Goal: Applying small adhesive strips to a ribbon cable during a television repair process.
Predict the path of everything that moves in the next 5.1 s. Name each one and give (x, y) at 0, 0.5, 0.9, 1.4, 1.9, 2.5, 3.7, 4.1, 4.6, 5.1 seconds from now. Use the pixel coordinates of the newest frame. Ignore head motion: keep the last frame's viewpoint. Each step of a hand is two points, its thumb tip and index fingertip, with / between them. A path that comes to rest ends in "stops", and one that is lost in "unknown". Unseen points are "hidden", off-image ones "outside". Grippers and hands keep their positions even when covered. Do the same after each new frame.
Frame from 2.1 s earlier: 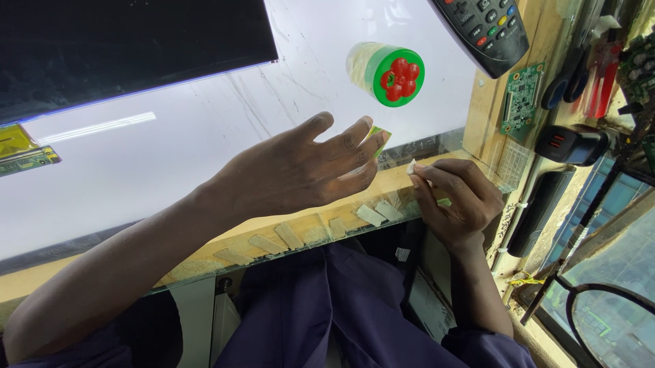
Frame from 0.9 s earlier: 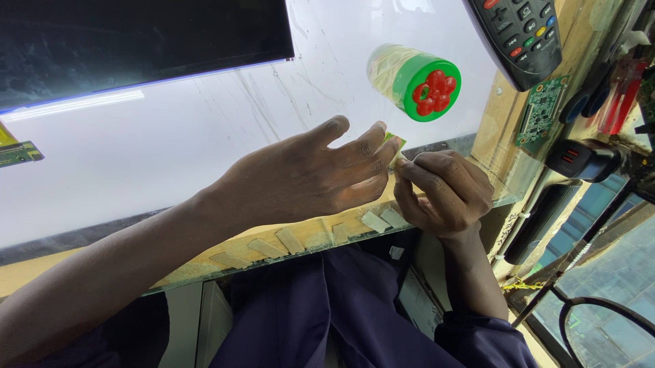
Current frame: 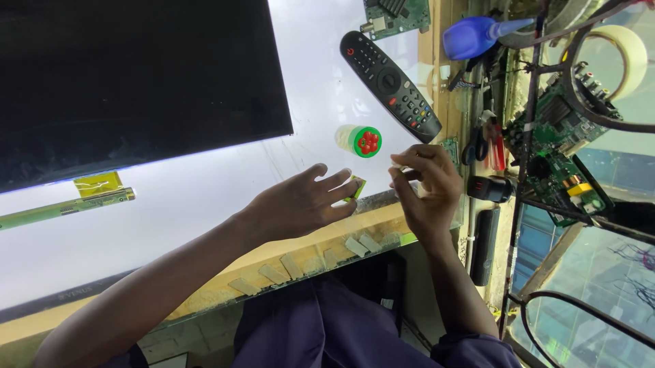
small white cotton wad: (396, 165) (390, 185) (381, 198) (349, 207) (347, 212) (350, 213) (359, 215) (372, 149) (390, 145) (403, 135)
left hand: (327, 211)/(352, 202) (329, 213)/(354, 202) (345, 208)/(351, 203) (352, 217)/(347, 199) (347, 219)/(343, 206) (348, 221)/(349, 201) (341, 218)/(342, 202) (329, 201)/(341, 195) (332, 202)/(338, 198) (343, 213)/(360, 182)
right hand: (392, 167)/(393, 155) (394, 189)/(388, 188) (384, 199)/(386, 197) (356, 213)/(357, 205) (355, 213)/(350, 210) (359, 211)/(354, 216) (366, 211)/(355, 217) (375, 145)/(381, 148) (389, 138)/(395, 140) (405, 133)/(409, 129)

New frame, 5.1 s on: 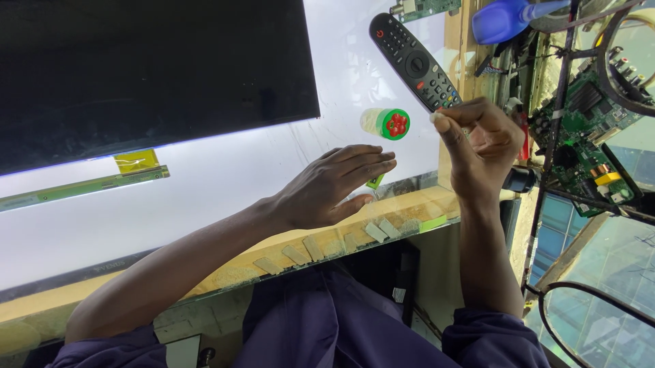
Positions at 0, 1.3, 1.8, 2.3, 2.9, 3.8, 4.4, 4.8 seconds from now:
small white cotton wad: (435, 119) hidden hidden hidden (384, 181) (381, 185) (388, 183) (382, 184)
left hand: (373, 194)/(391, 164) (360, 170)/(371, 153) (360, 170)/(372, 153) (370, 162)/(379, 151) (372, 177)/(372, 174) (368, 187)/(375, 188) (370, 187)/(381, 181) (372, 187)/(384, 182)

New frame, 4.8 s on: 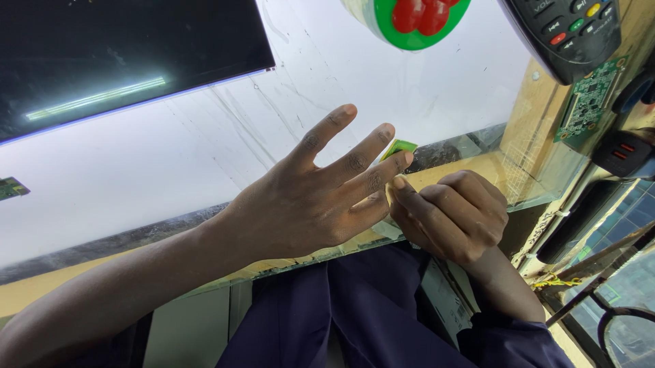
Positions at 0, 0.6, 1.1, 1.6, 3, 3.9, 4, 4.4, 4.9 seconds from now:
small white cotton wad: (393, 185) (408, 184) (416, 173) (427, 173) (438, 171) (416, 153) (414, 150) (424, 158) (429, 152)
left hand: (376, 188)/(396, 181) (377, 189)/(390, 190) (380, 188)/(381, 193) (375, 187)/(372, 195) (383, 191)/(380, 201) (380, 180)/(405, 155) (380, 177)/(406, 151) stops
right hand: (395, 187)/(396, 184) (410, 187)/(407, 186) (420, 176)/(417, 173) (429, 171)/(436, 177) (445, 164)/(449, 180) (415, 156)/(422, 168) (415, 153)/(421, 167) (435, 155)/(431, 172) (438, 148)/(434, 167)

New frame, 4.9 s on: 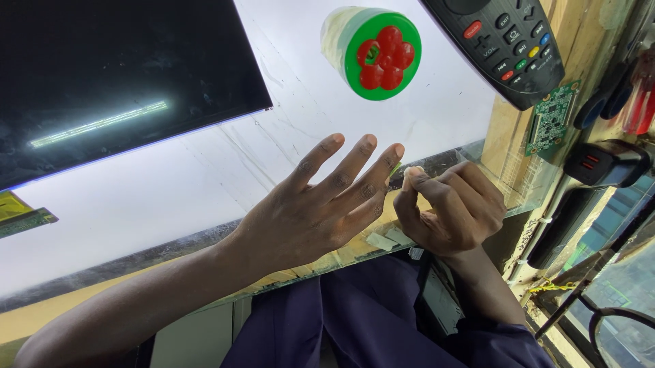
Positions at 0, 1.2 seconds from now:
left hand: (372, 203)/(395, 171) (372, 197)/(383, 177)

